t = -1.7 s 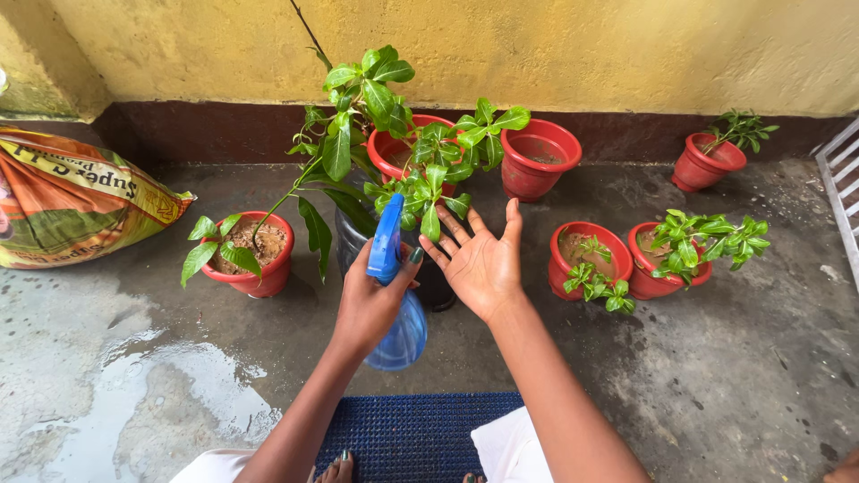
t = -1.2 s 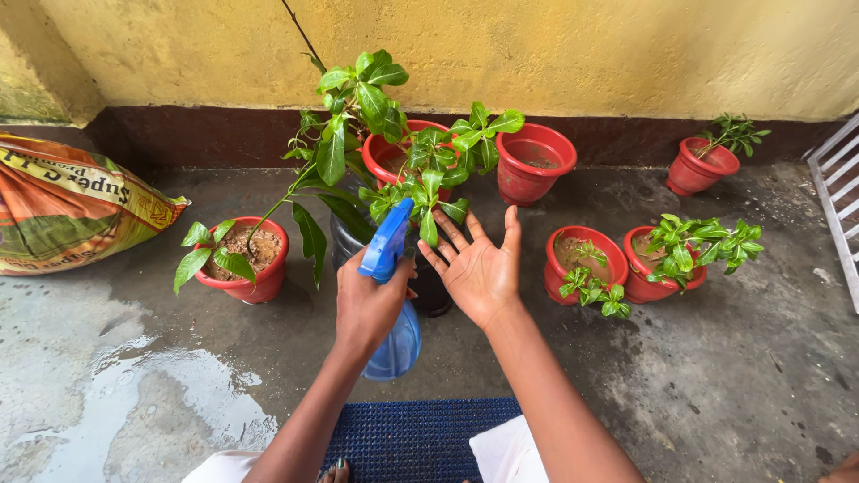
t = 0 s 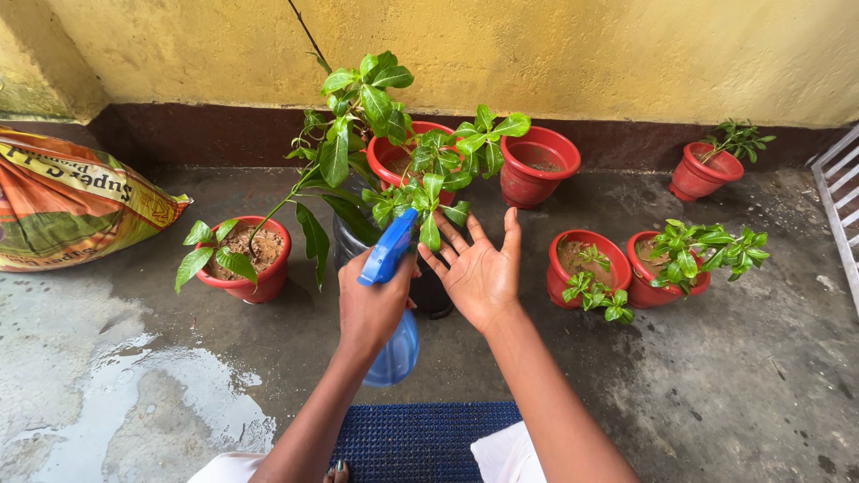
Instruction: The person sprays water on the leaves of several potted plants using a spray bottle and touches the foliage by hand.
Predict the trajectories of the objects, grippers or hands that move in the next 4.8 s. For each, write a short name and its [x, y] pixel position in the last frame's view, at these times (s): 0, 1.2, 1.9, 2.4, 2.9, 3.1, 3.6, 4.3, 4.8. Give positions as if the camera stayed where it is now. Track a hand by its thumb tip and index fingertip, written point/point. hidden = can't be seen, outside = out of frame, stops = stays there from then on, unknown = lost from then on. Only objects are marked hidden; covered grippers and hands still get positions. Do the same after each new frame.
blue spray bottle: [389, 302] [368, 317] [360, 325] [360, 317] [362, 305] [360, 305] [354, 306] [349, 286] [347, 282]
left hand: [412, 254]/[413, 268] [407, 270]/[396, 283] [410, 282]/[399, 290] [398, 266]/[393, 293] [386, 257]/[388, 272] [384, 256]/[386, 269] [383, 253]/[383, 277] [369, 236]/[369, 261] [375, 230]/[373, 252]
right hand: [518, 210]/[456, 202] [472, 199]/[426, 176] [475, 190]/[438, 170] stops

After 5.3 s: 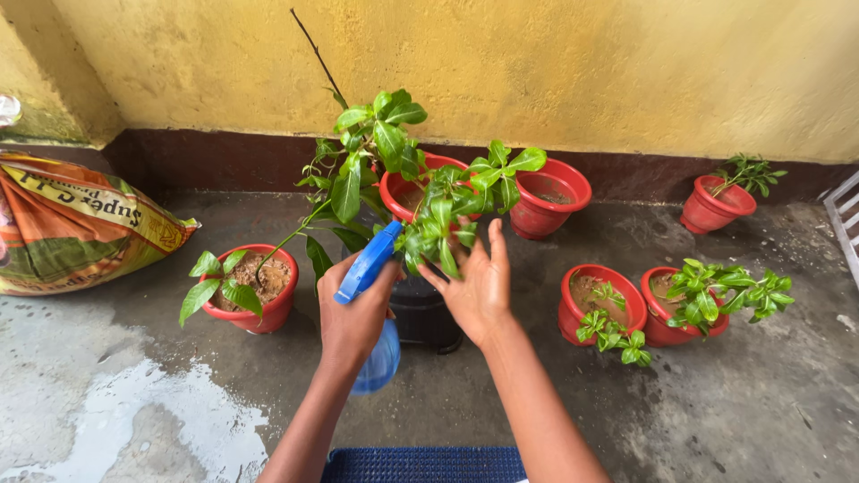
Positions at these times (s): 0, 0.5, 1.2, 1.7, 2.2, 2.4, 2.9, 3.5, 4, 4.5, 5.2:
blue spray bottle: [366, 311] [388, 308] [390, 309] [385, 312] [391, 307] [388, 311] [381, 302] [355, 276] [347, 281] [348, 304] [352, 334]
left hand: [393, 264]/[395, 269] [421, 258]/[418, 272] [424, 260]/[416, 280] [419, 263]/[412, 281] [421, 262]/[421, 276] [423, 262]/[415, 287] [406, 256]/[406, 268] [371, 233]/[376, 235] [361, 233]/[359, 240] [369, 250]/[369, 270] [390, 279]/[379, 298]
right hand: [500, 225]/[454, 217] [524, 212]/[471, 209] [522, 215]/[471, 210] [520, 215]/[472, 211] [518, 215]/[474, 200] [514, 213]/[469, 196] [514, 214]/[467, 199] [501, 221]/[457, 222] [478, 225]/[420, 228] [483, 222]/[423, 225] [496, 218]/[434, 217]

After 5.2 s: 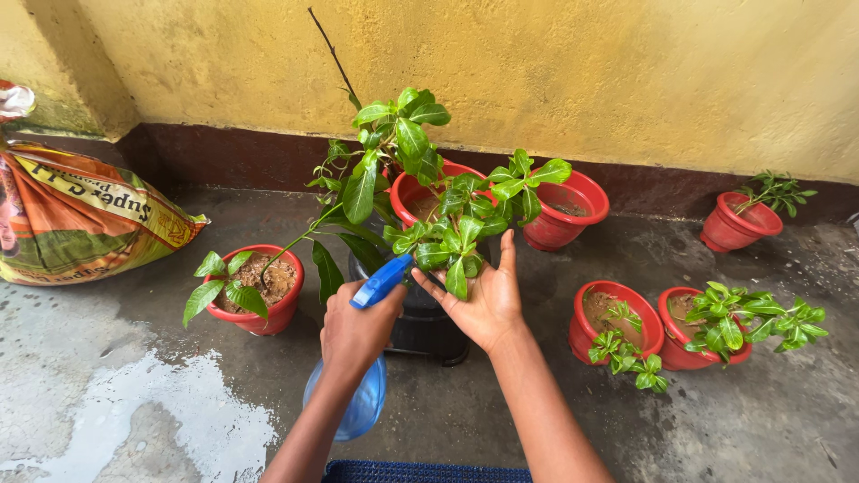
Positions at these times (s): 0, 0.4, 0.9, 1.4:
blue spray bottle: [358, 345] [355, 344] [350, 351] [361, 327]
left hand: [399, 289]/[387, 307] [389, 285]/[377, 299] [395, 294]/[373, 294] [389, 285]/[373, 274]
right hand: [513, 228]/[448, 225] [510, 228]/[447, 224] [510, 228]/[447, 225] [497, 245]/[484, 247]

